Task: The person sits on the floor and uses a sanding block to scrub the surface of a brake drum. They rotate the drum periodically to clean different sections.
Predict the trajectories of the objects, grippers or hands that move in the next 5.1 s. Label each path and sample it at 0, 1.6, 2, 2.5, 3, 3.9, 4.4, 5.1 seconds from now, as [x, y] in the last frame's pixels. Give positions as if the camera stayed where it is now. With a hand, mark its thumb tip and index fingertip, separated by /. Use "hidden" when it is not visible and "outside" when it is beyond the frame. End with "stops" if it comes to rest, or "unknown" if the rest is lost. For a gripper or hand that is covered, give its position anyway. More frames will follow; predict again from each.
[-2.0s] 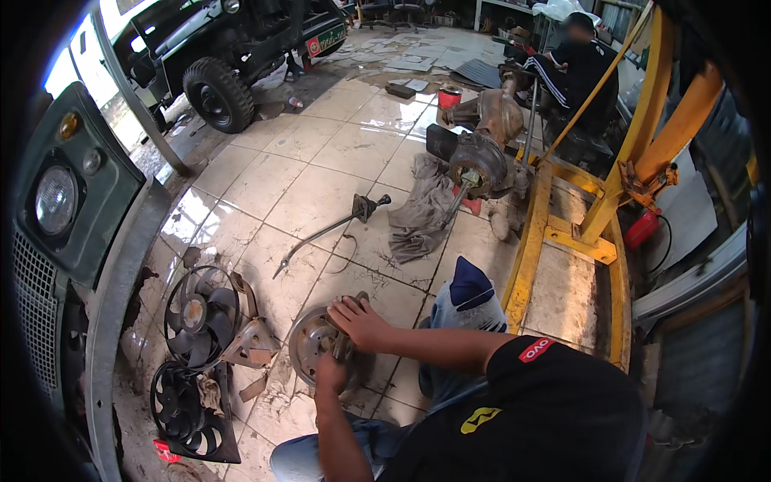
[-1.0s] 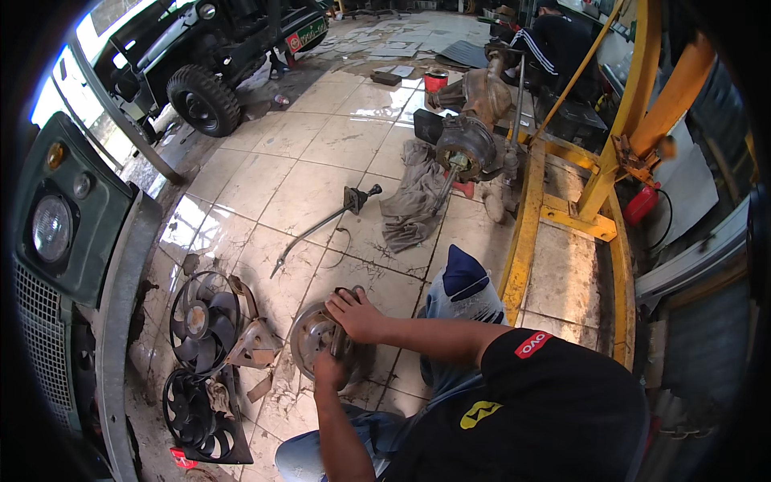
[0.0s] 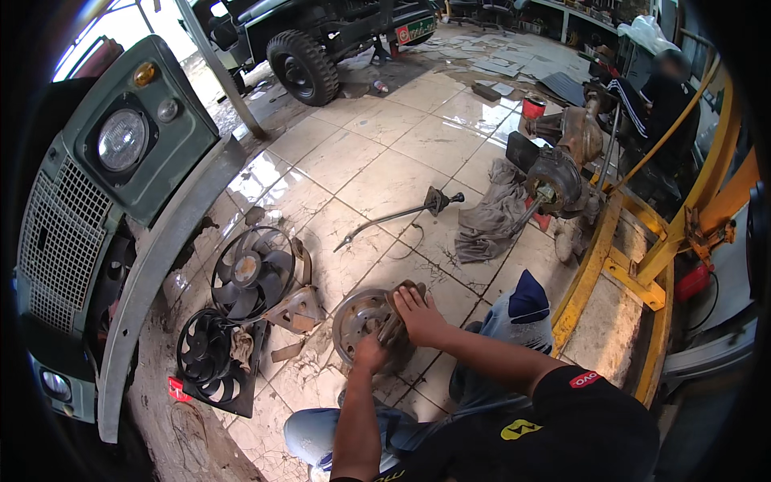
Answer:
brown piece of sandpaper: [406, 290] [411, 297] [399, 289] [411, 283] [411, 283] [387, 315] [385, 314] [397, 307]
right hand: [410, 323]/[400, 291] [424, 331]/[408, 298] [423, 321]/[403, 291] [420, 317]/[400, 288] [421, 320]/[403, 286] [416, 325]/[390, 300] [415, 324]/[385, 304] [402, 317]/[391, 304]

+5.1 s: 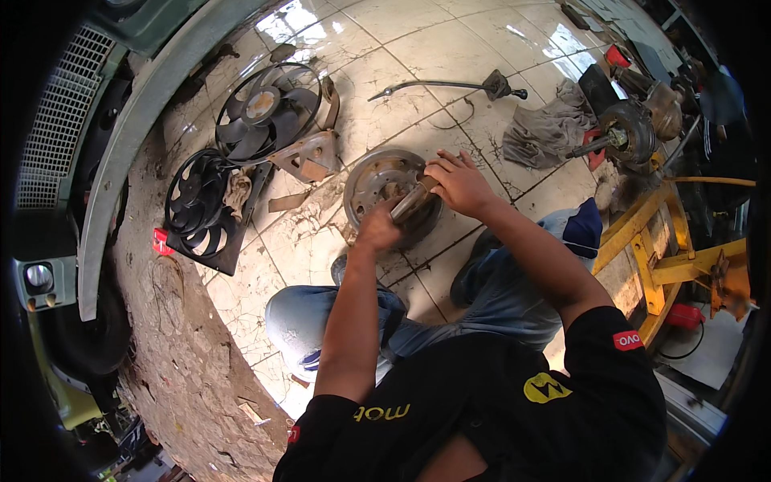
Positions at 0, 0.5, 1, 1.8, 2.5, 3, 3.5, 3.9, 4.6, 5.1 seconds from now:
curved metal brake shoe: [412, 202] [420, 195] [416, 196] [425, 191] [426, 194] [426, 194] [424, 194] [427, 194] [427, 194] [415, 197]
brown piece of sandpaper: [434, 177] [428, 177] [423, 181] [441, 171] [441, 170] [438, 172] [438, 168] [449, 167] [445, 168] [444, 176]
left hand: [406, 221]/[404, 199] [401, 216]/[407, 196] [397, 215]/[403, 200] [405, 209]/[412, 191] [407, 211]/[413, 193] [408, 214]/[416, 192] [402, 212]/[410, 191] [402, 214]/[409, 193] [402, 217]/[416, 193] [390, 219]/[404, 197]
right hand: [436, 190]/[427, 171] [438, 201]/[429, 165] [442, 214]/[429, 169] [452, 214]/[440, 167] [452, 209]/[440, 165] [455, 206]/[445, 160] [451, 203]/[443, 156] [453, 199]/[449, 154] [454, 202]/[453, 159] [451, 201]/[444, 159]

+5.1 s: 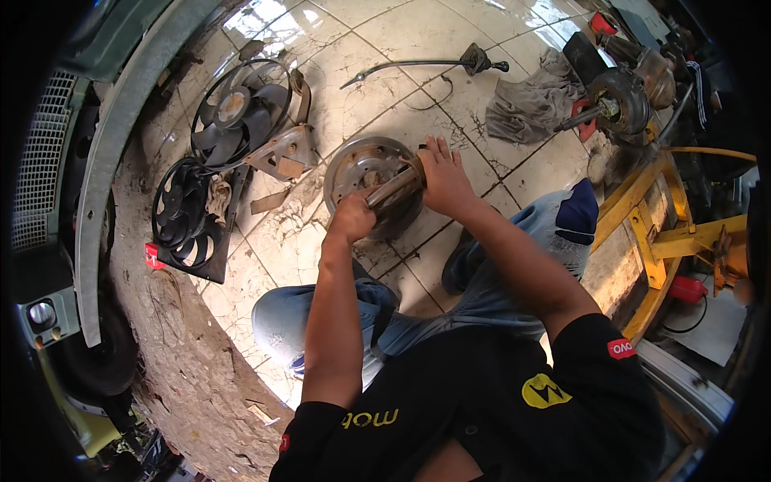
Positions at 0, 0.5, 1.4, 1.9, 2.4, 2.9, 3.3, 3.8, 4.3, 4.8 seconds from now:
curved metal brake shoe: [393, 187] [390, 183] [397, 178] [398, 178] [405, 176] [405, 178] [411, 181] stops
brown piece of sandpaper: [422, 161] [401, 158] [404, 155] [403, 152] [402, 152] [406, 150] [414, 156] [422, 142] [420, 152] [412, 149]
left hand: [369, 212]/[382, 188] [370, 203]/[380, 183] [385, 196]/[386, 180] [387, 196]/[387, 184] [394, 196]/[394, 183] [395, 197]/[397, 185] [401, 201]/[406, 185] unknown
right hand: [432, 187]/[419, 144] [422, 189]/[399, 152] [424, 190]/[402, 151] [419, 185]/[401, 149] [421, 172]/[401, 135] [419, 176]/[400, 136] [429, 178]/[405, 133] [440, 165]/[422, 122] [428, 184]/[406, 136] [427, 184]/[403, 138]

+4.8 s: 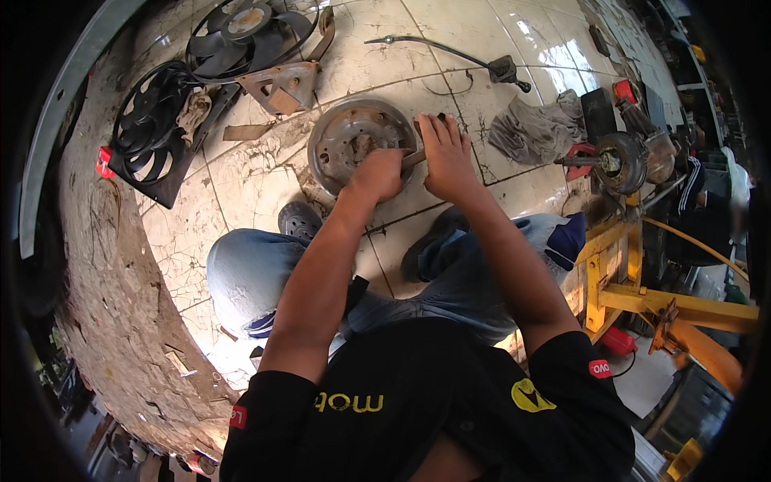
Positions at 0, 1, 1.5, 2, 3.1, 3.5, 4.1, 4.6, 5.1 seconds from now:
right hand: [429, 166]/[426, 112] [434, 167]/[430, 110] [435, 163]/[430, 109] [440, 165]/[442, 115] [443, 181]/[435, 131] [443, 177]/[437, 128] [441, 182]/[439, 132] [441, 174]/[442, 119] [436, 175]/[443, 122]

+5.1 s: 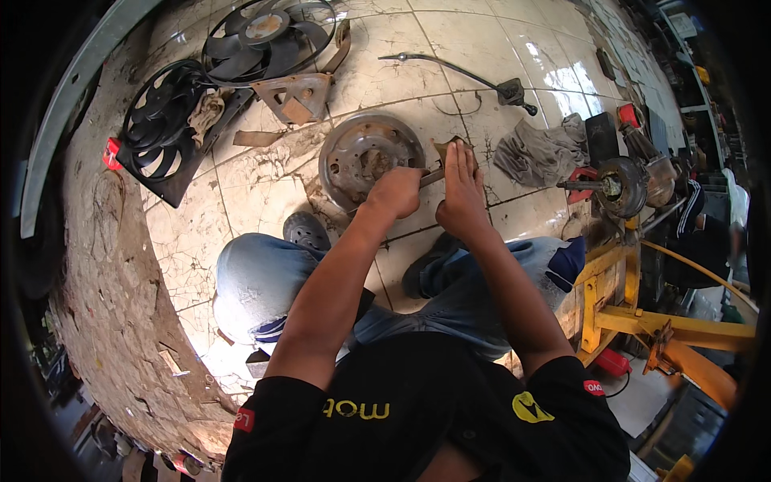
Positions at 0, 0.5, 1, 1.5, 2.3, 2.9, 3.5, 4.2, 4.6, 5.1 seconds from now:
right hand: [444, 195]/[454, 143] [448, 194]/[455, 139] [446, 187]/[453, 135] [459, 181]/[445, 150] [455, 184]/[450, 143] [439, 196]/[440, 147] [446, 187]/[454, 132] [468, 186]/[457, 146] [445, 196]/[444, 145] [440, 201]/[446, 157]

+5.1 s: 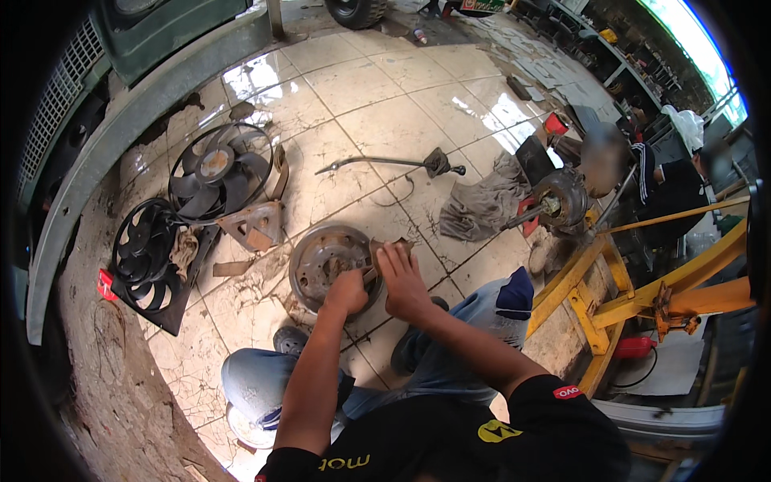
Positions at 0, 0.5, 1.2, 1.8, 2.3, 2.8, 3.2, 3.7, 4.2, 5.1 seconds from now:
curved metal brake shoe: [372, 272] [376, 269] [366, 271] [356, 272] [353, 276] [356, 274] [365, 277] [367, 273] [354, 277] [371, 271]
brown piece of sandpaper: [384, 251] [395, 245] [397, 240] [399, 242] [375, 262] [402, 250] [404, 250] [377, 252] [370, 256] [390, 243]
left hand: [359, 291]/[368, 270] [357, 290]/[365, 270] [349, 289]/[356, 271] [331, 292]/[340, 275] [326, 295]/[334, 283] [337, 294]/[343, 277] [344, 294]/[350, 275] [350, 292]/[348, 267] [337, 303]/[337, 284] [352, 289]/[359, 272]
right hand: [392, 287]/[383, 249] [399, 280]/[387, 241] [393, 285]/[381, 245] [392, 285]/[386, 244] [377, 298]/[361, 264] [388, 284]/[384, 245] [391, 286]/[378, 249] [384, 292]/[363, 261] [373, 296]/[350, 268] [392, 281]/[377, 246]

